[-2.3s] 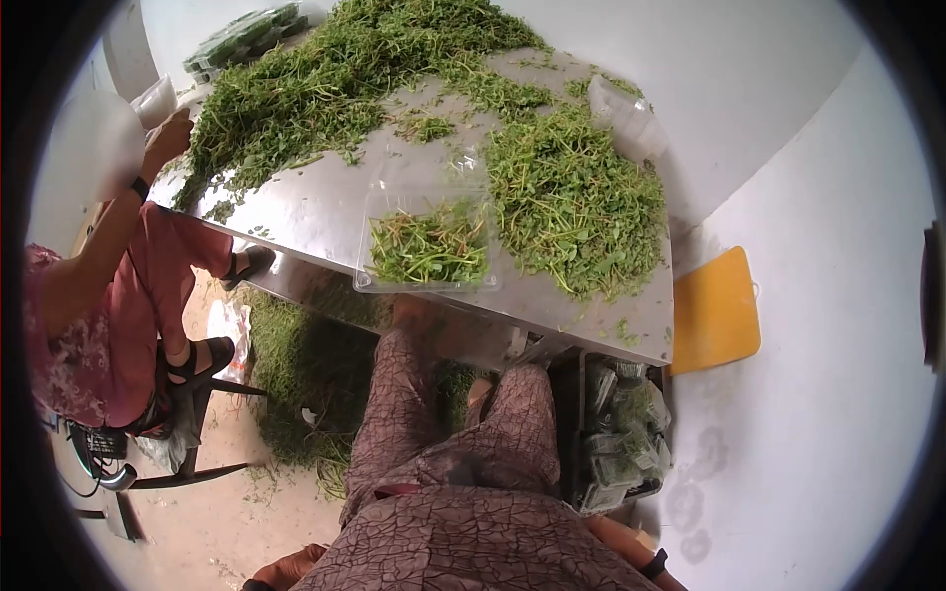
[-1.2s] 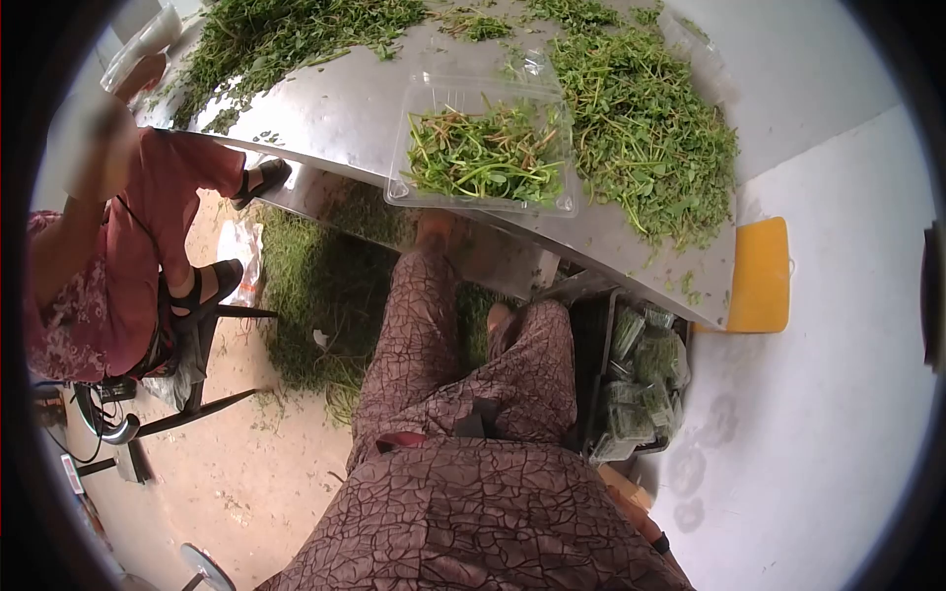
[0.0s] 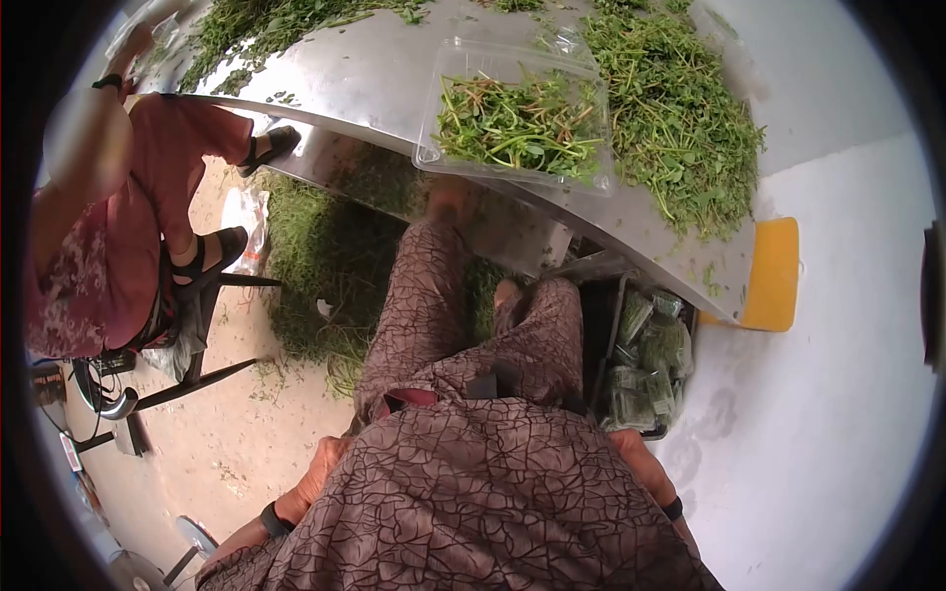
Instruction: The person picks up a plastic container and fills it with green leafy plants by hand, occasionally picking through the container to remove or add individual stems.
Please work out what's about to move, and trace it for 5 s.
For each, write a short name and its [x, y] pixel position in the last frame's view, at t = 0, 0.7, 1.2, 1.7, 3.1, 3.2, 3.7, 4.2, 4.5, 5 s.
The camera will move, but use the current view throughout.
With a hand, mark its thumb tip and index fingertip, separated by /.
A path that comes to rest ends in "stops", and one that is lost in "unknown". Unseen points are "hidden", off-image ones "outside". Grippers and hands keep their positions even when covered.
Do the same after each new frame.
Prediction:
leafy green sprig: hidden hidden hidden hidden hidden hidden hidden hidden [707, 88] [750, 67]
left hand: [450, 274]/[451, 255] [448, 439]/[465, 418] [474, 425]/[491, 423] [457, 443]/[457, 448] [452, 426]/[471, 422] [448, 406]/[463, 398] [387, 196]/[395, 168] [409, 68]/[428, 54] [430, 69]/[456, 56] [436, 70]/[454, 73]
right hand: [597, 446]/[580, 452] [602, 445]/[593, 454] [605, 449]/[607, 468] [587, 469]/[584, 474] [600, 476]/[598, 480] [619, 462]/[619, 469] [734, 332]/[736, 323] [726, 122]/[735, 94] [701, 95]/[707, 81] [767, 78]/[761, 76]

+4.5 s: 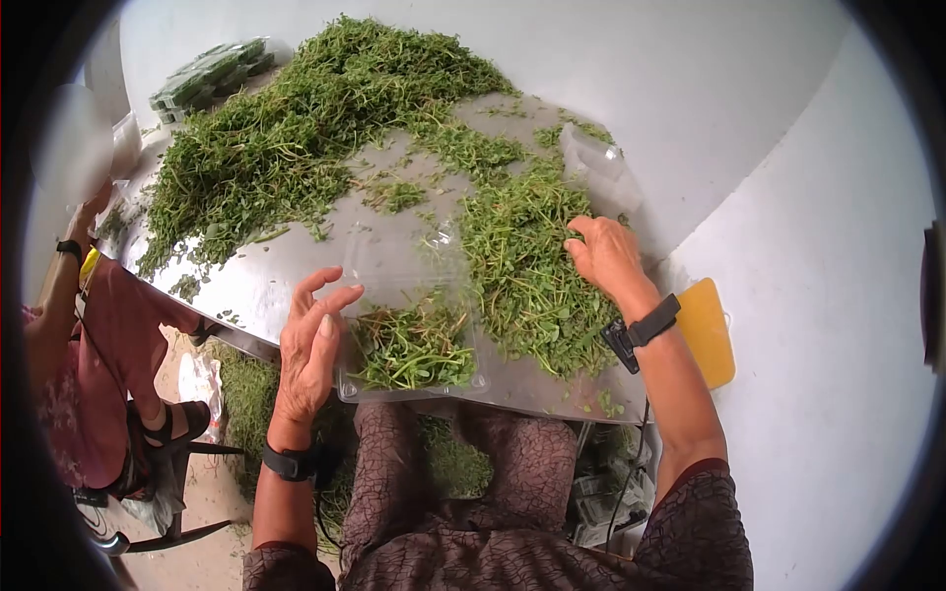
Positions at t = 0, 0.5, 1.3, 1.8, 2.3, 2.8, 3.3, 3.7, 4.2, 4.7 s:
leafy green sprig: [573, 232] [603, 203] [608, 186] [454, 229] [467, 287] hidden hidden hidden hidden hidden
thin green stem: hidden hidden hidden hidden hidden hidden hidden [430, 299] [435, 279] [414, 316]
left hand: [334, 315]/[353, 289] [338, 316]/[354, 303] [336, 317]/[353, 300] [331, 318]/[353, 299] [334, 321]/[354, 296] [336, 319]/[353, 297] [337, 319]/[356, 296] [340, 320]/[356, 297] [340, 319]/[356, 295] [316, 326]/[327, 286]
right hand: [569, 242]/[573, 225] [620, 209]/[616, 205] [640, 197]/[623, 186] [480, 238]/[462, 229] [490, 301]/[484, 282] [481, 291]/[492, 253] [444, 344]/[453, 340] [473, 308]/[465, 289] [463, 264]/[457, 258] [498, 292]/[495, 284]

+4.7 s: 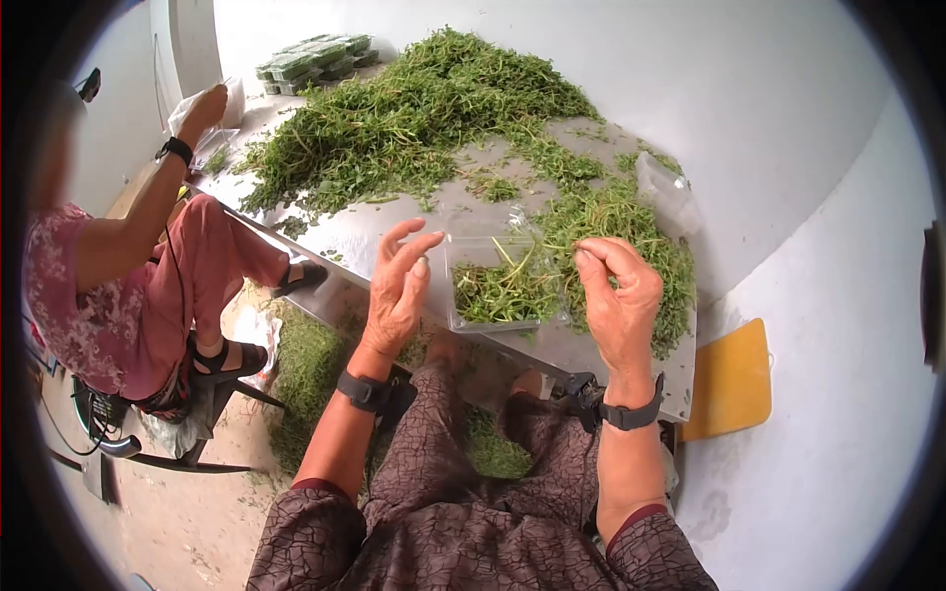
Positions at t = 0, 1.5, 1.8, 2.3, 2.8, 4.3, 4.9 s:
thin green stem: [513, 263] [524, 328] [543, 360] hidden hidden hidden hidden
left hand: [426, 263]/[440, 237] [533, 337]/[550, 327] [539, 370]/[561, 370] [500, 269]/[510, 238] [500, 339]/[512, 307] [545, 304]/[532, 273] [561, 311]/[538, 284]
right hand: [580, 254]/[579, 248] [599, 360]/[586, 356] [548, 390]/[537, 386] [571, 387]/[555, 392] [597, 367]/[582, 371] unknown

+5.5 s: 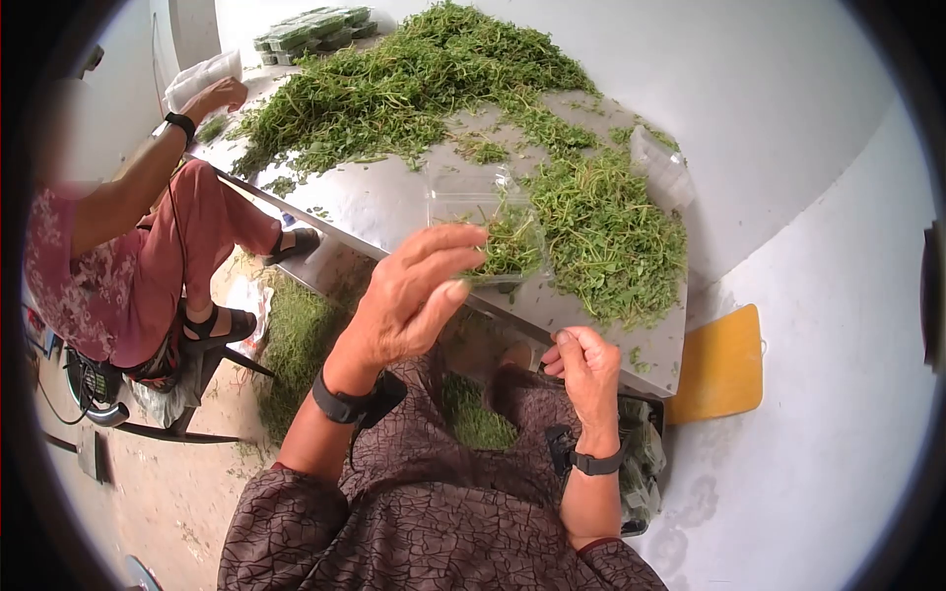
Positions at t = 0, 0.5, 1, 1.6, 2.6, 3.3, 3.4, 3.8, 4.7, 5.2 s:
small bunch of leafy greens: hidden hidden hidden hidden hidden hidden hidden [629, 220] [571, 169] [511, 225]
left hand: [462, 281]/[480, 254] [459, 375]/[464, 342] [483, 318]/[483, 275] [464, 384]/[469, 367] [458, 379]/[449, 374] stops
right hand: [560, 333]/[550, 339] [564, 313]/[569, 289] [512, 295]/[517, 272] [591, 257]/[592, 229] [617, 185]/[616, 187] [601, 201]/[600, 176] [615, 214]/[615, 187] [632, 226]/[631, 216] [591, 181]/[590, 166] [586, 251]/[577, 245]

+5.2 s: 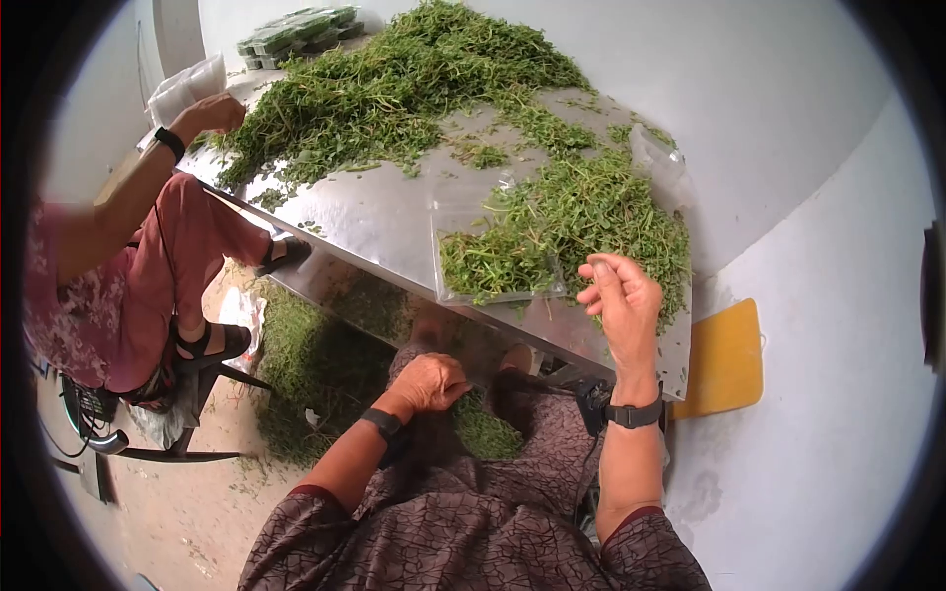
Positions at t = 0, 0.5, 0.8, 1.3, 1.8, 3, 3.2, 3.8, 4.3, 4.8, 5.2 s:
left hand: [465, 389]/[453, 388] [451, 380]/[447, 374] [496, 274]/[516, 217] [504, 260]/[532, 234] [513, 242]/[532, 221] [504, 261]/[519, 245] [509, 272]/[519, 254] [524, 234]/[516, 226] [528, 284]/[530, 255] [544, 285]/[536, 258] [539, 280]/[529, 257]
right hand: [596, 263]/[585, 256] [585, 292]/[573, 292] [578, 295]/[570, 296] stops

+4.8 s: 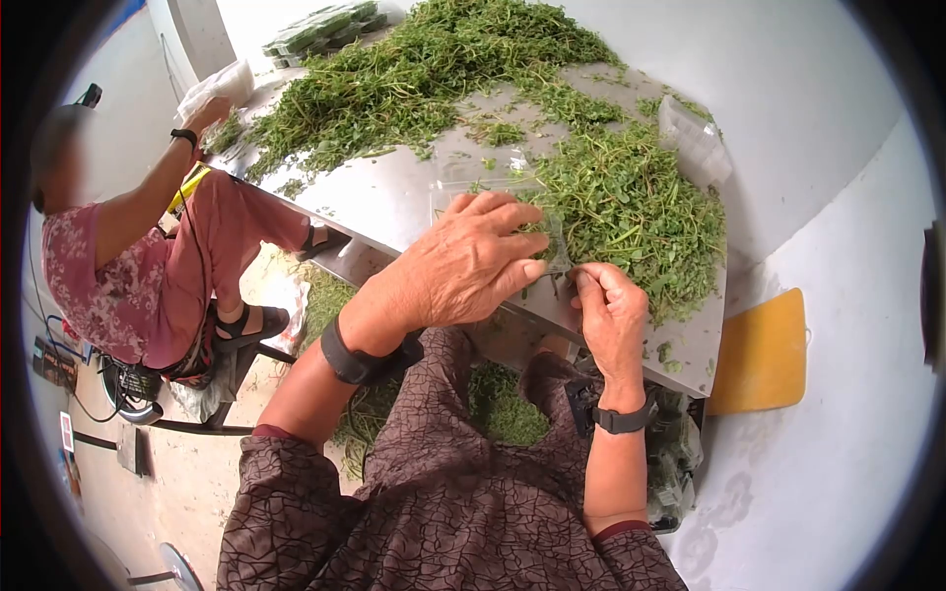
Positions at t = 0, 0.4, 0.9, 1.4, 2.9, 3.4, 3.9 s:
left hand: [535, 259]/[534, 232] [537, 255]/[531, 232] [541, 254]/[524, 236] [433, 175]/[466, 165] [480, 284]/[477, 260] [427, 346]/[435, 320] [471, 341]/[471, 292]

